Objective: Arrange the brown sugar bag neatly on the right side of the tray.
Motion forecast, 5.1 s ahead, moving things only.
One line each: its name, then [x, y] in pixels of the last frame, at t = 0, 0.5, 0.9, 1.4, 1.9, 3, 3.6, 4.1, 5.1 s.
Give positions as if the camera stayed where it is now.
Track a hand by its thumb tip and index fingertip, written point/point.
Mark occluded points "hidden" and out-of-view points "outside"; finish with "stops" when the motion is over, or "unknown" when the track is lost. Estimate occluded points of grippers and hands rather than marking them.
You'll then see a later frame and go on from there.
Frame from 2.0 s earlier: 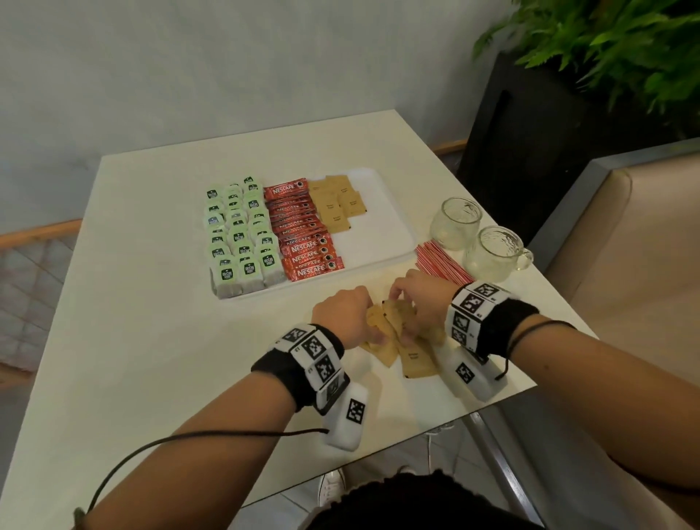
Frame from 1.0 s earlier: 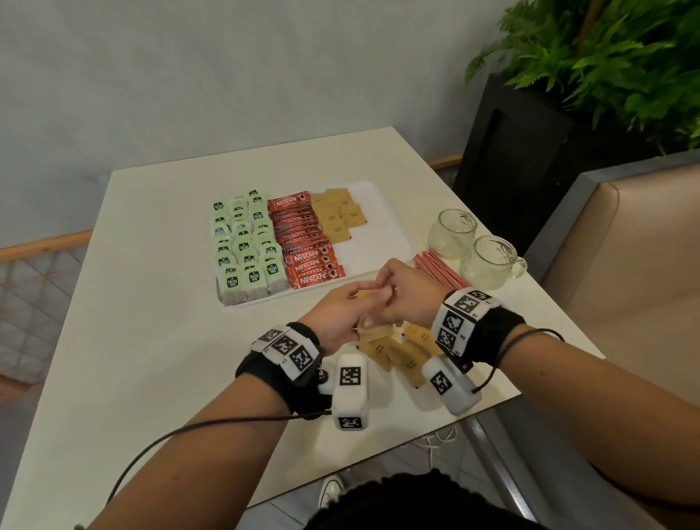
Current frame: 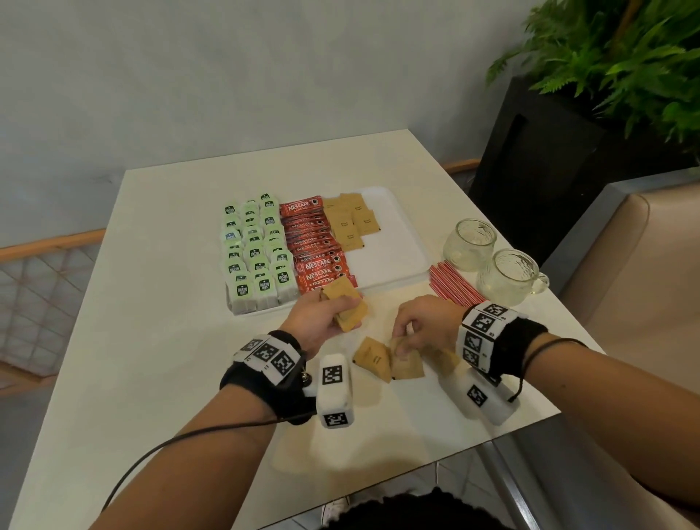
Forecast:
brown sugar packet: [407, 363] [360, 276] [353, 225] [370, 230] hidden hidden hidden [365, 219] [365, 219]
brown sugar packet: [343, 295] [338, 277] [324, 238] [307, 237] [326, 227] [333, 260] [356, 223] [356, 252] [356, 249]
brown sugar packet: [351, 315] [344, 298] [333, 254] [309, 244] [328, 244] hidden [319, 239] [301, 226] [371, 232]
left hand: [358, 301]/[357, 293] [359, 284]/[357, 269] [342, 238]/[342, 231] [302, 224]/[308, 228] [332, 238]/[332, 223] [337, 250]/[333, 246] [317, 221]/[318, 220] [292, 221]/[299, 220] [340, 221]/[337, 208]
right hand: [397, 353]/[396, 343] [352, 267]/[353, 260] [358, 226]/[361, 228] [376, 228]/[379, 231] [339, 216]/[342, 223] [337, 240]/[341, 245] [362, 222]/[367, 224] [360, 247]/[368, 248] [379, 235]/[382, 231]

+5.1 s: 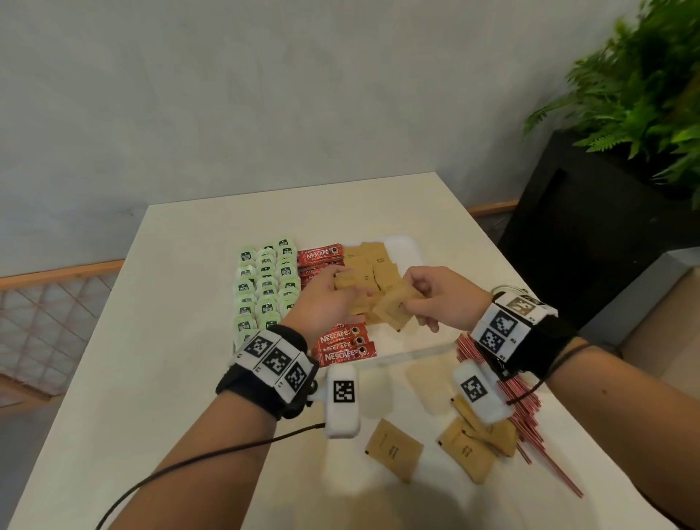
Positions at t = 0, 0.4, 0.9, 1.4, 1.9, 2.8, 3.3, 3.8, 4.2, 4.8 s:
brown sugar packet: [394, 449] [394, 449] [394, 449] [394, 449] [394, 449] [394, 449] [394, 449] [394, 449] [398, 452] [407, 401]
brown sugar packet: [467, 450] [467, 450] [467, 450] [467, 450] [467, 450] [467, 450] [467, 450] [467, 450] [459, 447] [431, 423]
brown sugar packet: [396, 305] [386, 272] [402, 302] [397, 299] [397, 299] hidden hidden hidden hidden hidden
brown sugar packet: [352, 281] [359, 270] [330, 283] [331, 269] [368, 267] [398, 299] [398, 301] stops
left hand: [361, 288]/[358, 271] [381, 282]/[377, 263] [332, 279]/[335, 274] [338, 273]/[335, 267] [364, 259]/[360, 265] [375, 315]/[371, 298] [386, 321]/[375, 301] [408, 401]/[410, 375] [387, 472]/[399, 418] [402, 405]/[391, 403]
right hand: [404, 305]/[408, 301] [391, 283]/[395, 270] [407, 302]/[413, 295] [389, 282]/[405, 266] [382, 255]/[382, 257] [396, 304]/[397, 286] [399, 313]/[394, 289] [430, 393]/[420, 364] [469, 473]/[437, 423] [434, 437]/[421, 396]

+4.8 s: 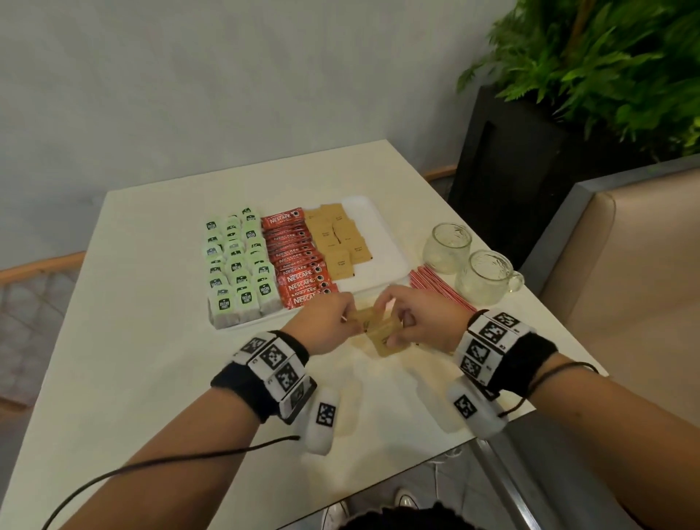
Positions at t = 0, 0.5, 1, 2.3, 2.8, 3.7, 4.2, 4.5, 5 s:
brown sugar packet: [364, 319] [389, 271] [363, 308] [361, 319] [340, 308] [331, 274] [324, 275] [317, 283] [315, 267]
brown sugar packet: [385, 333] [412, 280] [369, 321] [373, 332] hidden hidden hidden hidden hidden
brown sugar packet: [427, 325] [427, 325] [427, 325] [420, 332] [393, 299] [363, 285] [358, 285] [349, 293] [320, 276]
brown sugar packet: [440, 336] [440, 336] [440, 336] [440, 336] [440, 336] [430, 328] [425, 319] [412, 303] [348, 265]
left hand: [360, 324]/[350, 322] [400, 278]/[402, 280] [380, 299]/[388, 306] [376, 326]/[383, 322] [364, 315]/[363, 313] [353, 278]/[353, 268] [345, 280]/[351, 269] [351, 292]/[348, 279] [343, 272]/[339, 258]
right hand: [388, 343]/[376, 313] [406, 285]/[410, 291] [437, 316]/[411, 296] [430, 356]/[415, 317] [390, 295]/[396, 291] [442, 338]/[415, 317] [427, 335]/[417, 313] [410, 308]/[413, 300] [355, 268]/[356, 266]

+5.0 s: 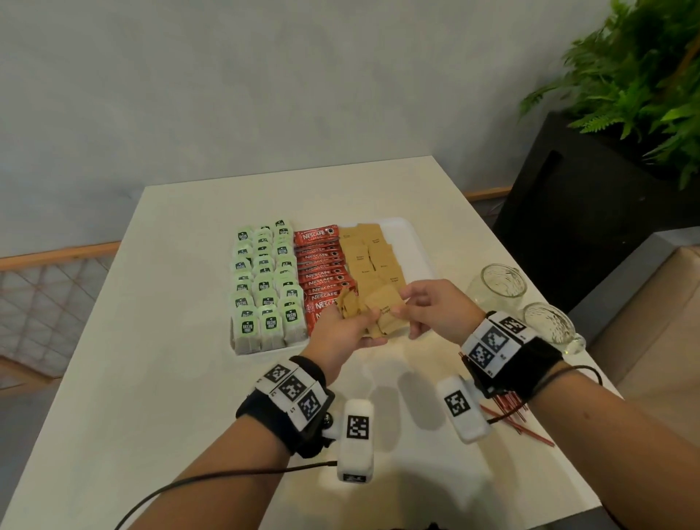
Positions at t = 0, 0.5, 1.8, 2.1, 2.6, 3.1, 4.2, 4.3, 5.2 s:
brown sugar packet: [349, 303] [297, 282] [301, 295] [311, 296] [319, 294] [334, 270] [330, 279] [330, 279] [340, 288]
brown sugar packet: [353, 310] [325, 288] hidden hidden hidden hidden hidden hidden hidden
brown sugar packet: [386, 306] [404, 292] [390, 280] [390, 280] hidden hidden hidden hidden hidden
left hand: [379, 312]/[376, 294] [325, 286]/[320, 280] [332, 292]/[333, 292] [323, 298]/[343, 299] [349, 298]/[348, 292] [364, 283]/[361, 269] [358, 287]/[360, 281] [357, 285]/[360, 279] [337, 268]/[346, 273]
right hand: [393, 309]/[394, 305] [409, 292]/[414, 296] [391, 302]/[398, 305] [381, 288]/[391, 296] [370, 291]/[385, 289] [373, 275]/[378, 268] [369, 275]/[370, 283] [367, 280]/[371, 287] [408, 288]/[409, 292]

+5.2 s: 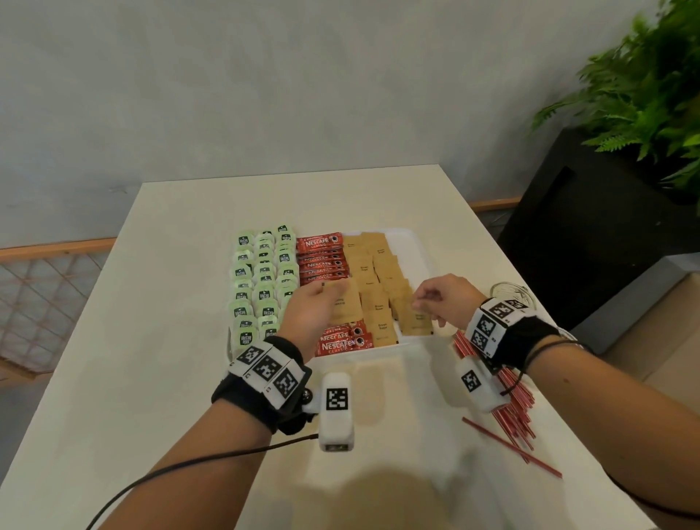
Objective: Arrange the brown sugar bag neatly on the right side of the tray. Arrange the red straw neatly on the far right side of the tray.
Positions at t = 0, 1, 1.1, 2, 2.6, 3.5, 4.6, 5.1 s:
brown sugar packet: [346, 303] [386, 283] [388, 284] [416, 310] [387, 321] [390, 323] hidden hidden
bundle of red straws: [510, 396] [510, 396] [510, 396] [510, 396] [510, 396] [510, 396] [519, 389] [521, 415]
pile of red straws: hidden hidden hidden hidden hidden hidden [492, 399] [491, 413]
left hand: [343, 281]/[352, 286] [380, 282]/[375, 280] [380, 284]/[379, 282] [387, 325]/[381, 313] [374, 315]/[373, 297] [384, 324]/[379, 298] [460, 400]/[490, 348] [480, 406]/[495, 379]
right hand: [415, 304]/[416, 308] [396, 269]/[393, 269] [398, 267]/[395, 268] [422, 308]/[428, 313] [393, 316]/[403, 312] [408, 309]/[416, 284] [505, 404]/[510, 373] [498, 428]/[511, 373]

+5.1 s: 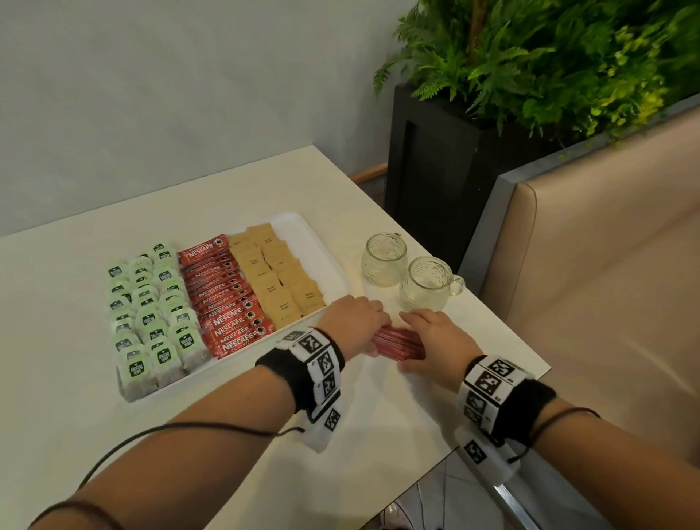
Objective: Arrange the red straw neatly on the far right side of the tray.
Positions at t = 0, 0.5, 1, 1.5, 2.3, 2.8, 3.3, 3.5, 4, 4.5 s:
bundle of red straws: [398, 341] [370, 341] [331, 321] [247, 302] [237, 311] [257, 319] [253, 298] [256, 296] [265, 329] [240, 313]
pile of red straws: [400, 352] [359, 352] stops
left hand: [380, 348]/[389, 321] [363, 340]/[360, 328] [330, 326]/[328, 326] [286, 280]/[294, 288] [295, 313]/[292, 320] [293, 320]/[289, 310] [238, 272]/[266, 279] [264, 255]/[284, 274] [328, 331]/[307, 343] [312, 308]/[292, 320]
right hand: [395, 361]/[399, 310] [376, 342]/[374, 334] [345, 328]/[340, 314] [282, 357]/[286, 240] [276, 252]/[269, 265] [280, 283]/[305, 311] [309, 251]/[330, 282] [298, 243]/[317, 275] [280, 272]/[308, 292] [274, 241]/[260, 248]

